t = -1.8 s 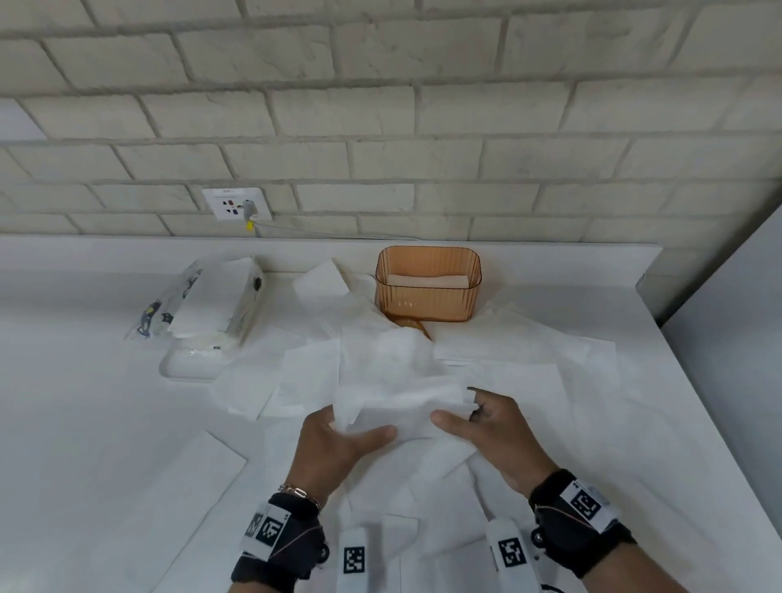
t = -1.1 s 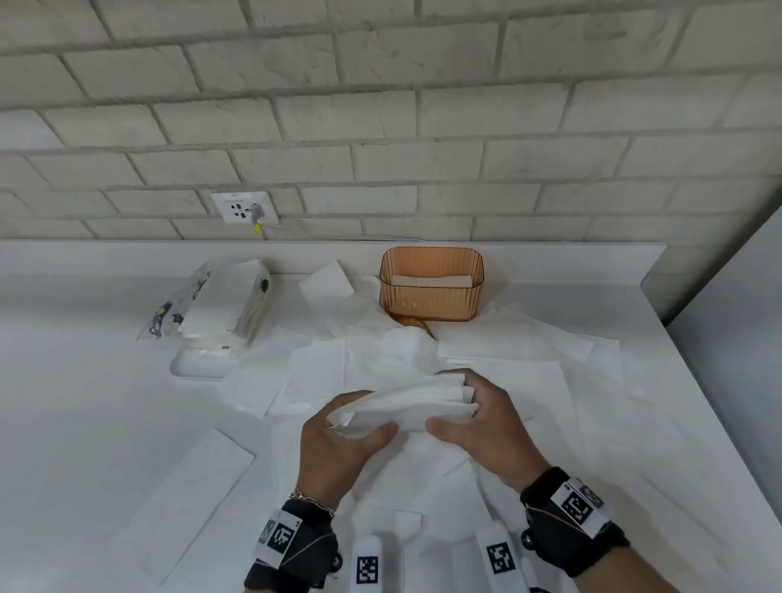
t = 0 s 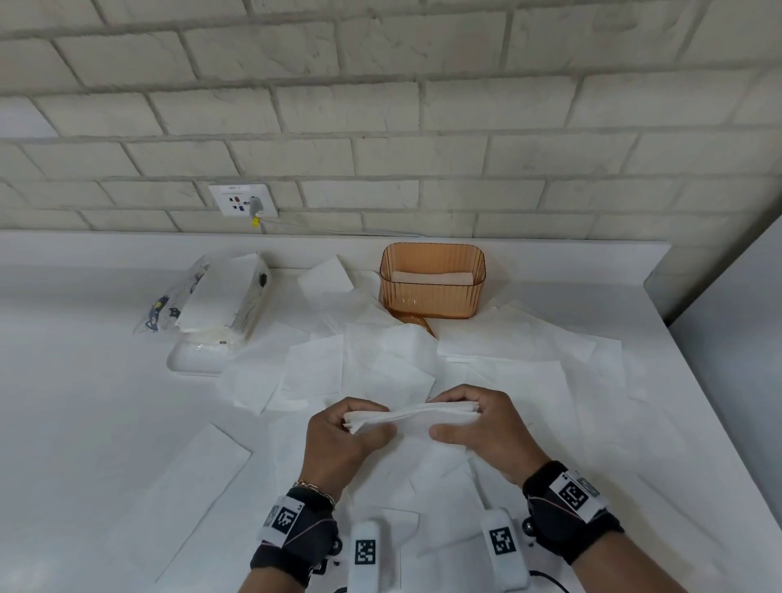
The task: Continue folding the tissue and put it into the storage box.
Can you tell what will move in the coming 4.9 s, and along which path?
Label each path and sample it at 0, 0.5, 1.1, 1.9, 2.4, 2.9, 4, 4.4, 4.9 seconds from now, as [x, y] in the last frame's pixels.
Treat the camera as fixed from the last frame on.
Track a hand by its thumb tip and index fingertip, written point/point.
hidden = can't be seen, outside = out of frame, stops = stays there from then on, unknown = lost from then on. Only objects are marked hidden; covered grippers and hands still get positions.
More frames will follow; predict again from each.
stack of white tissues: [411, 415] [404, 415] [413, 406] [409, 259] [437, 260] [445, 275] [449, 274] [431, 274] [431, 274]
stack of white tissues: hidden hidden hidden [464, 415] [464, 415] [455, 404] [448, 387] [449, 363] [474, 369]
left hand: [396, 434]/[386, 420] [388, 422]/[382, 407] [361, 387]/[360, 407] [366, 278]/[368, 282] [400, 263]/[406, 264] [404, 271]/[402, 268] [443, 248]/[427, 268] [338, 283]/[299, 267] [362, 270]/[316, 266]
right hand: [430, 433]/[431, 408] [429, 427]/[429, 411] [445, 393]/[443, 381] [470, 360]/[472, 353] [450, 433]/[446, 389] [450, 434]/[446, 402] [446, 407]/[453, 397] [448, 385]/[458, 382] [479, 397]/[482, 377]

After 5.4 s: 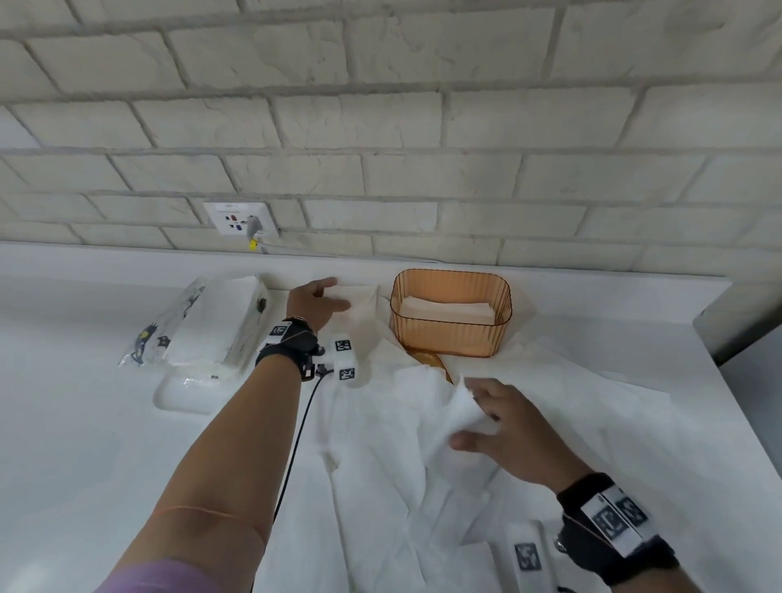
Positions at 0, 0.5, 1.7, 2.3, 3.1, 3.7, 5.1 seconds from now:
stack of white tissues: [458, 438] [448, 426] [478, 467] [487, 482] [478, 492] [558, 491] [497, 544]
left hand: [347, 308]/[339, 285] [284, 309]/[309, 258] [440, 412]/[457, 410] [450, 398]/[468, 407] [447, 422]/[463, 425] [428, 386]/[403, 361] [471, 489]/[471, 460]
right hand: [447, 442]/[454, 399] [438, 412]/[448, 412] [509, 425]/[498, 394] [506, 430]/[504, 405] [463, 466]/[461, 443] [534, 443]/[533, 436] [476, 533]/[476, 439]

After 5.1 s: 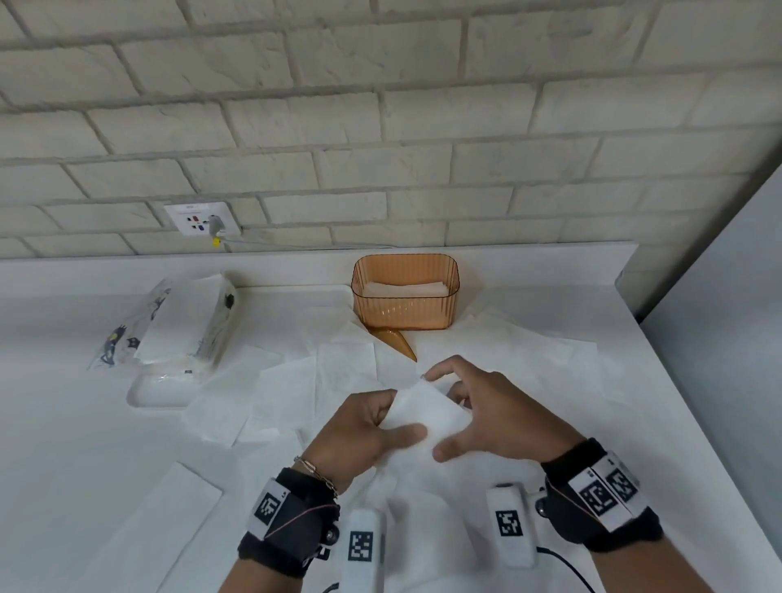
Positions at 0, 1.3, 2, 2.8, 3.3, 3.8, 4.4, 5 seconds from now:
stack of white tissues: [425, 422] [441, 417] [440, 415] [440, 408] [451, 422] [458, 428] [453, 420] [445, 410]
left hand: [427, 427]/[427, 405] [437, 432]/[413, 421] [414, 429]/[408, 419] [421, 431]/[410, 420] [419, 447]/[414, 412] [430, 446]/[428, 423] [412, 424]/[412, 406] [452, 437]/[440, 431]
right hand: [433, 461]/[429, 387] [458, 419]/[465, 411] [473, 426]/[471, 390] [476, 418]/[481, 408] [462, 438]/[465, 413] [465, 441]/[463, 421] [492, 415]/[489, 407] [446, 415]/[446, 391]

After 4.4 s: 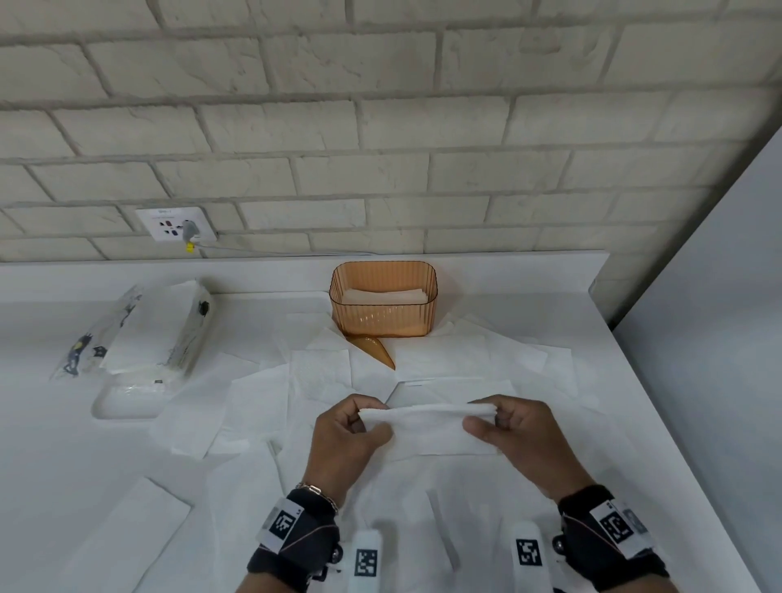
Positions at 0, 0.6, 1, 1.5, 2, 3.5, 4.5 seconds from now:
stack of white tissues: [429, 428] [420, 418] [433, 377] [378, 307] [392, 290] [382, 294] [382, 294]
stack of white tissues: hidden hidden hidden hidden hidden [380, 429] [334, 443]
left hand: [388, 432]/[388, 415] [428, 445]/[416, 440] [390, 399]/[385, 386] [335, 292]/[334, 302] [351, 277]/[355, 273] [377, 402]/[368, 432] [325, 421]/[312, 407]
right hand: [467, 423]/[465, 415] [421, 424]/[421, 399] [469, 377]/[468, 359] [443, 395]/[445, 376] [382, 477]/[381, 404] [443, 364]/[494, 329] [356, 351]/[369, 345]

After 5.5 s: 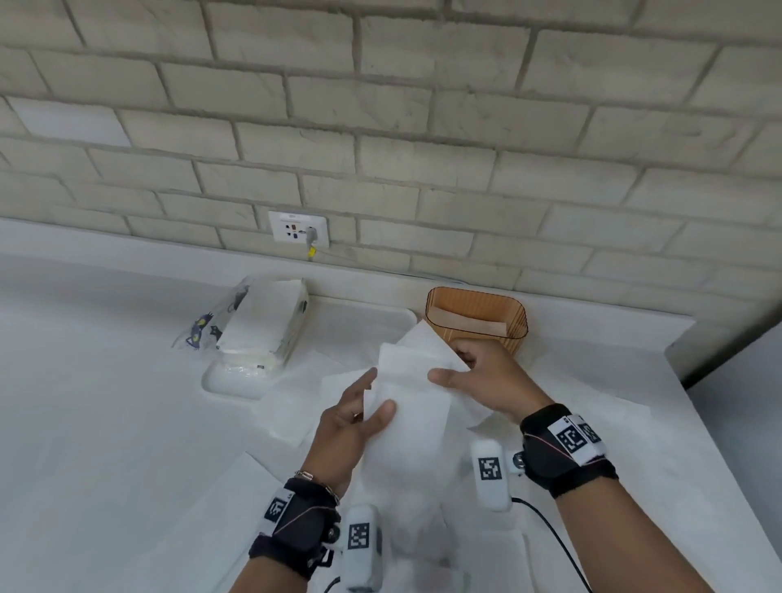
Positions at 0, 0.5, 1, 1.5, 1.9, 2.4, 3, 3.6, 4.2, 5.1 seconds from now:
stack of white tissues: [413, 403] [431, 398] [479, 454] [485, 452] [488, 476] [501, 485] [500, 489] [506, 472] [524, 478] [509, 444]
left hand: [393, 401]/[396, 397] [384, 362]/[389, 347] [451, 407]/[451, 414] [458, 421]/[444, 416] [463, 488]/[452, 469] [472, 496]/[470, 467] [475, 499]/[473, 473] [485, 479]/[480, 461] [503, 489]/[495, 468] [517, 471]/[513, 447]
right hand: [430, 375]/[432, 365] [486, 382]/[481, 360] [486, 416]/[467, 430] [508, 504]/[514, 486] [512, 481]/[520, 465] [512, 517]/[514, 457] [523, 523]/[524, 471] [519, 494]/[525, 452] [554, 457]/[555, 439] [502, 454]/[504, 430]

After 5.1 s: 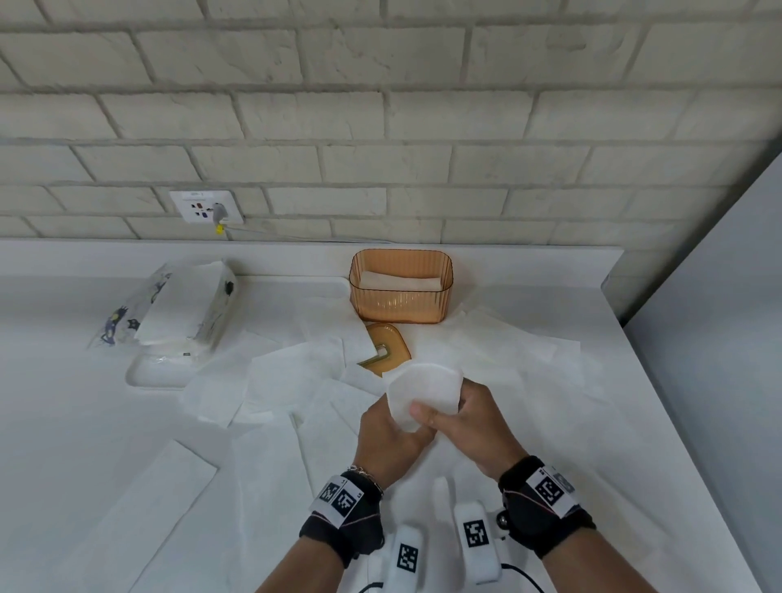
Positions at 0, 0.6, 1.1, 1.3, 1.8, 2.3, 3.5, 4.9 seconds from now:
stack of white tissues: [423, 395] [419, 393] [423, 389] [430, 367] [427, 416] [426, 409] [380, 262] [413, 280]
left hand: [435, 420]/[428, 397] [426, 404]/[422, 394] [436, 422]/[422, 407] [413, 403]/[401, 393] [405, 436]/[405, 417] [414, 427]/[407, 412] [337, 261]/[342, 260] [385, 268]/[380, 250]
right hand: [413, 405]/[417, 382] [415, 396]/[410, 384] [425, 377]/[418, 373] [456, 352]/[451, 344] [453, 428]/[446, 407] [451, 415]/[442, 402] [370, 415]/[365, 388] [393, 449]/[407, 374]

